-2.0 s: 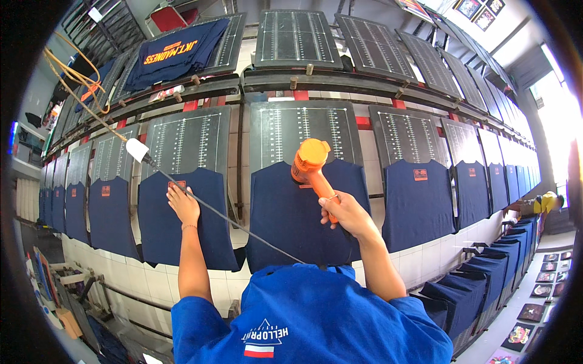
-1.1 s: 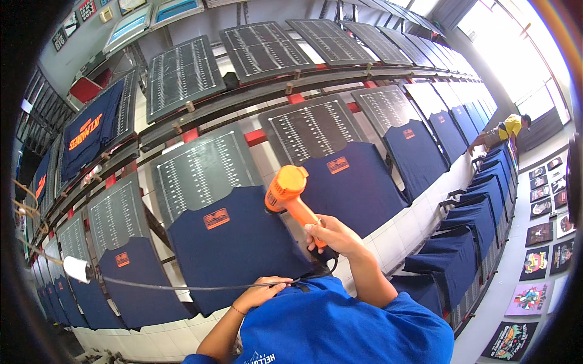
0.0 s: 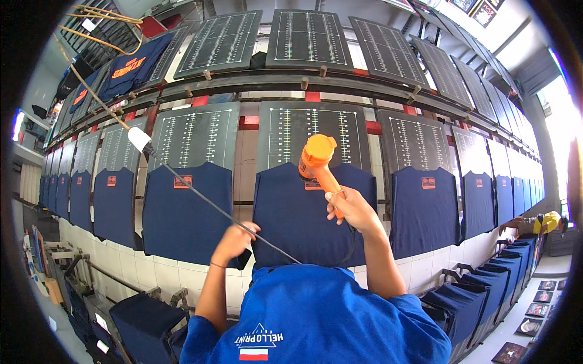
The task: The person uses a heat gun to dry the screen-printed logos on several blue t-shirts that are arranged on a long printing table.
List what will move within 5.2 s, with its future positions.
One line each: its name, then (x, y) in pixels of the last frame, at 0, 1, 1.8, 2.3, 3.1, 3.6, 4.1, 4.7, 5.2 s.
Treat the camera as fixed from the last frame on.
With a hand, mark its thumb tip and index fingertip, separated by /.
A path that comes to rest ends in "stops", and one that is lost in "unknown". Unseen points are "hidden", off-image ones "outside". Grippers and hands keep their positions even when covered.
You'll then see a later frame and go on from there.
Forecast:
orange heat gun: (318, 162) (319, 162) (330, 168) (321, 170) (323, 175) (342, 178) (321, 164) (345, 171) (371, 181)
left hand: (253, 232)/(255, 231) (197, 175)/(182, 172) (191, 186)/(177, 183) (189, 184)/(175, 181) (188, 175)/(174, 173) (188, 181)/(175, 178) (216, 192)/(201, 184) (295, 258)/(304, 258) (379, 269)/(382, 268)
right hand: (326, 193)/(327, 199) (328, 194)/(328, 200) (338, 199)/(337, 204) (331, 203)/(330, 209) (332, 209)/(331, 213) (347, 211)/(345, 214) (328, 197)/(327, 202) (346, 200)/(346, 206) (379, 211)/(374, 218)

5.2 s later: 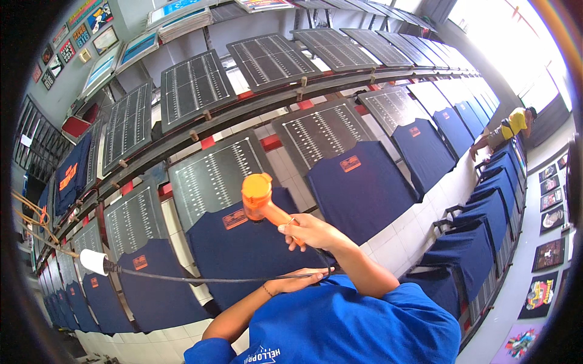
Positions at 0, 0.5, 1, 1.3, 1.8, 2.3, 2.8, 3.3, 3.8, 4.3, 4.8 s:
orange heat gun: (261, 202) (372, 145) (357, 144) (370, 139) (357, 144) (372, 139) (374, 144) (364, 150) (363, 152) (368, 149) (376, 146)
left hand: (323, 275)/(333, 270) (372, 242)/(370, 239) (357, 243)/(357, 243) (295, 236)/(293, 232) (220, 223)/(204, 229) (245, 216)/(225, 217) (240, 224)/(221, 226) (234, 222)/(216, 225) (236, 220)/(218, 222) stops
right hand: (280, 227)/(284, 233) (384, 166)/(382, 172) (375, 159)/(374, 166) (384, 158)/(382, 163) (374, 162)/(372, 169) (384, 158)/(382, 164) (386, 162)/(384, 168) (380, 169)/(378, 175) (380, 171)/(380, 176) (384, 168)/(383, 173) (391, 165)/(388, 170)

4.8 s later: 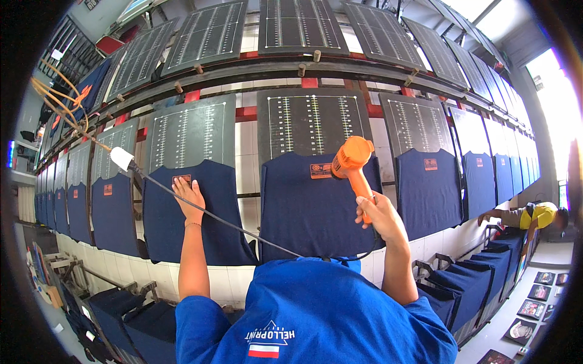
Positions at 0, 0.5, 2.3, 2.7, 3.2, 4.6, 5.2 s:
orange heat gun: (353, 164) (350, 157) (464, 153) (462, 154) (462, 154) (452, 158) (453, 159)
left hand: (193, 181)/(178, 178) (247, 229)/(251, 220) (417, 228)/(416, 221) (353, 188)/(349, 184) (305, 168)/(284, 167) (322, 174)/(303, 167) (317, 174)/(296, 169)
right hand: (358, 197)/(356, 200) (356, 190)/(354, 195) (468, 172)/(464, 177) (467, 174)/(462, 179) (468, 174)/(463, 179) (462, 179)/(457, 183) (463, 181)/(458, 184)

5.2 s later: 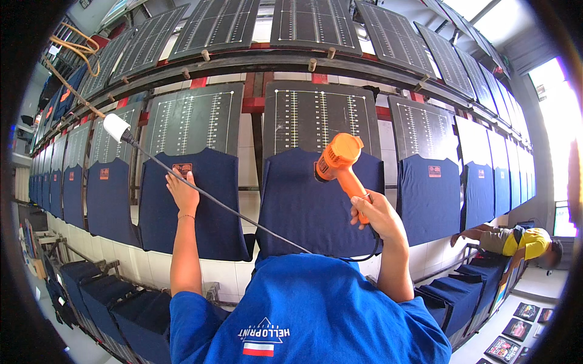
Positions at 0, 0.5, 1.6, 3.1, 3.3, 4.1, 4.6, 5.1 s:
orange heat gun: (340, 163) (355, 161) (343, 149) (469, 163) (468, 163) (467, 166) (464, 164) (458, 160)
left hand: (191, 173)/(175, 167) (200, 173)/(184, 164) (289, 251)/(299, 238) (427, 239)/(426, 233) (407, 230)/(409, 223) (387, 164)/(382, 165) (385, 166)/(382, 161) (340, 159)/(327, 151)
right hand: (352, 198)/(350, 200) (360, 197)/(358, 200) (346, 184)/(344, 190) (474, 180)/(468, 186) (472, 182)/(467, 187) (472, 187)/(467, 192) (470, 185)/(465, 190) (463, 183)/(459, 188)

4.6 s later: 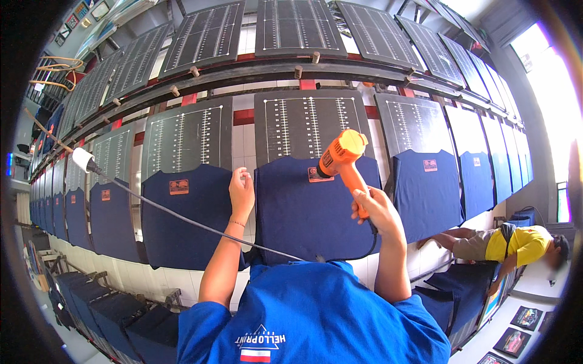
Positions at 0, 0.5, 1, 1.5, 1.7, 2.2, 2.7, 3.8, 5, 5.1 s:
orange heat gun: (343, 158) (326, 155) (328, 164) (329, 166) (333, 165) (346, 163) (353, 159) (455, 155) stops
left hand: (248, 175)/(246, 170) (196, 175)/(182, 170) (181, 182)/(166, 182) unknown
right hand: (355, 190)/(353, 198) (337, 189)/(338, 195) (342, 198)/(342, 202) (342, 201)/(342, 204) (346, 201)/(346, 204) (357, 199)/(356, 202) (362, 192)/(360, 198) (459, 175)/(455, 183) stops

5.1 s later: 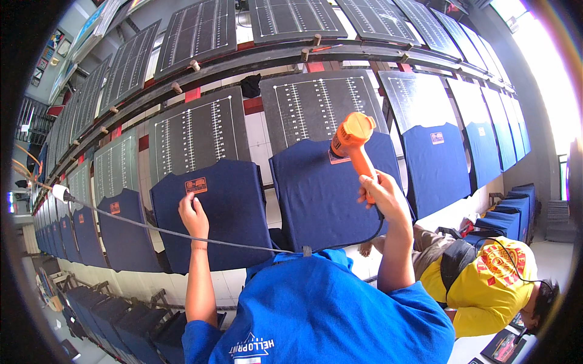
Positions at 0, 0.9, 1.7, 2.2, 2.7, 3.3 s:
orange heat gun: (353, 141) (371, 139) (375, 150) (360, 150) (351, 148) (373, 143)
left hand: (195, 198)/(191, 194) (211, 191)/(194, 182) (202, 194)/(185, 186) (203, 196)/(187, 187) (227, 212)/(216, 198) (272, 253)/(282, 248)
right hand: (362, 177)/(361, 181) (376, 171)/(374, 178) (381, 183)/(379, 190) (367, 187)/(367, 193) (359, 185)/(358, 189) (385, 172)/(380, 179)

